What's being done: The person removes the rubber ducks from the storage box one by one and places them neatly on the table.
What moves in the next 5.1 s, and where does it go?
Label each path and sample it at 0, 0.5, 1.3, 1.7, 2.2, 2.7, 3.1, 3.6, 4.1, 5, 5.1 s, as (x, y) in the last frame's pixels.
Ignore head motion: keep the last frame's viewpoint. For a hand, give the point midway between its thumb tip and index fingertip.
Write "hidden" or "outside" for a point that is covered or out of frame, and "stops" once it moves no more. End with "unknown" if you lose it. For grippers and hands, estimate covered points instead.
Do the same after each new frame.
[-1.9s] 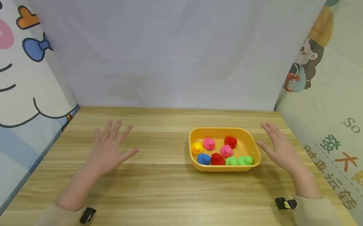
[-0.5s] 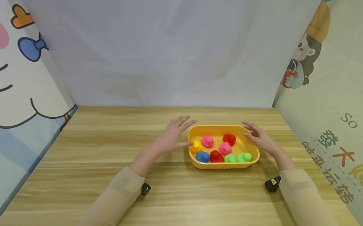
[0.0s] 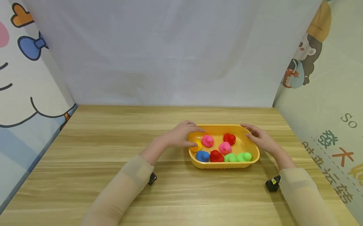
yellow rubber duck: (196, 146) (197, 146) (197, 146) (198, 145) (199, 139) (193, 130) (184, 120) (173, 114) (168, 115) (166, 122) (166, 122)
left hand: (198, 137) (196, 142) (196, 143) (196, 142) (197, 137) (191, 128) (183, 119) (174, 113) (168, 115) (166, 119) (166, 119)

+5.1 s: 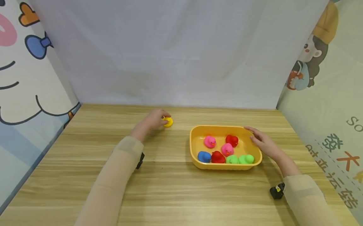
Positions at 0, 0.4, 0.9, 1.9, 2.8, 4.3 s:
left hand: (168, 119) (168, 118) (168, 115) (184, 120) (205, 129) (211, 140)

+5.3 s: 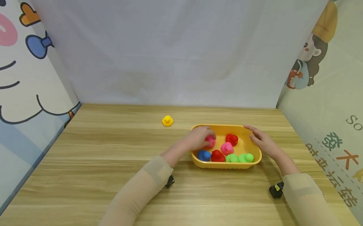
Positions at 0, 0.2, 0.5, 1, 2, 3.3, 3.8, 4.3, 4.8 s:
pink rubber duck: (210, 141) (210, 141) (209, 140) (207, 140) (194, 133) (165, 113) (152, 107) (146, 106) (146, 110)
left hand: (210, 141) (209, 140) (208, 140) (207, 141) (193, 134) (163, 118) (151, 109) (145, 108) (146, 111)

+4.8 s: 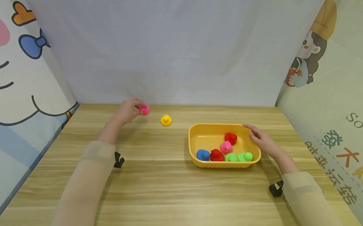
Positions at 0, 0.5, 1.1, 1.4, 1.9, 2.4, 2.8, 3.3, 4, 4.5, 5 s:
pink rubber duck: (144, 110) (148, 114) (152, 118) stops
left hand: (145, 111) (149, 114) (152, 117) (153, 118) (154, 118) (154, 116) (156, 115) (160, 116) (175, 120) (182, 125) (193, 132)

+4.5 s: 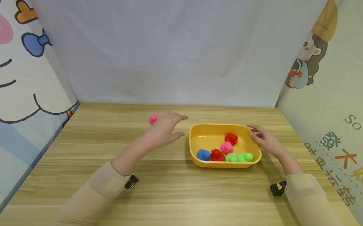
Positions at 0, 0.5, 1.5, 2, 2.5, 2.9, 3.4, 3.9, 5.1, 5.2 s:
blue rubber duck: (204, 155) (204, 155) (204, 155) (205, 155) (205, 156) (205, 155) (205, 155) (205, 151) (198, 141) (197, 139)
left hand: (184, 125) (194, 131) (205, 148) (206, 153) (205, 155) (205, 155) (205, 153) (206, 149) (199, 140) (198, 139)

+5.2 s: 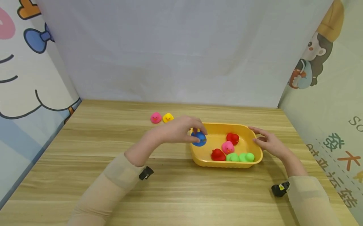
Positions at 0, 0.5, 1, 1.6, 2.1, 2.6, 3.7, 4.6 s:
blue rubber duck: (199, 139) (193, 134) (184, 123) (173, 111) (160, 106) (154, 106) (145, 115) (143, 118)
left hand: (200, 139) (193, 136) (184, 125) (171, 113) (160, 108) (154, 108) (145, 115) (142, 115)

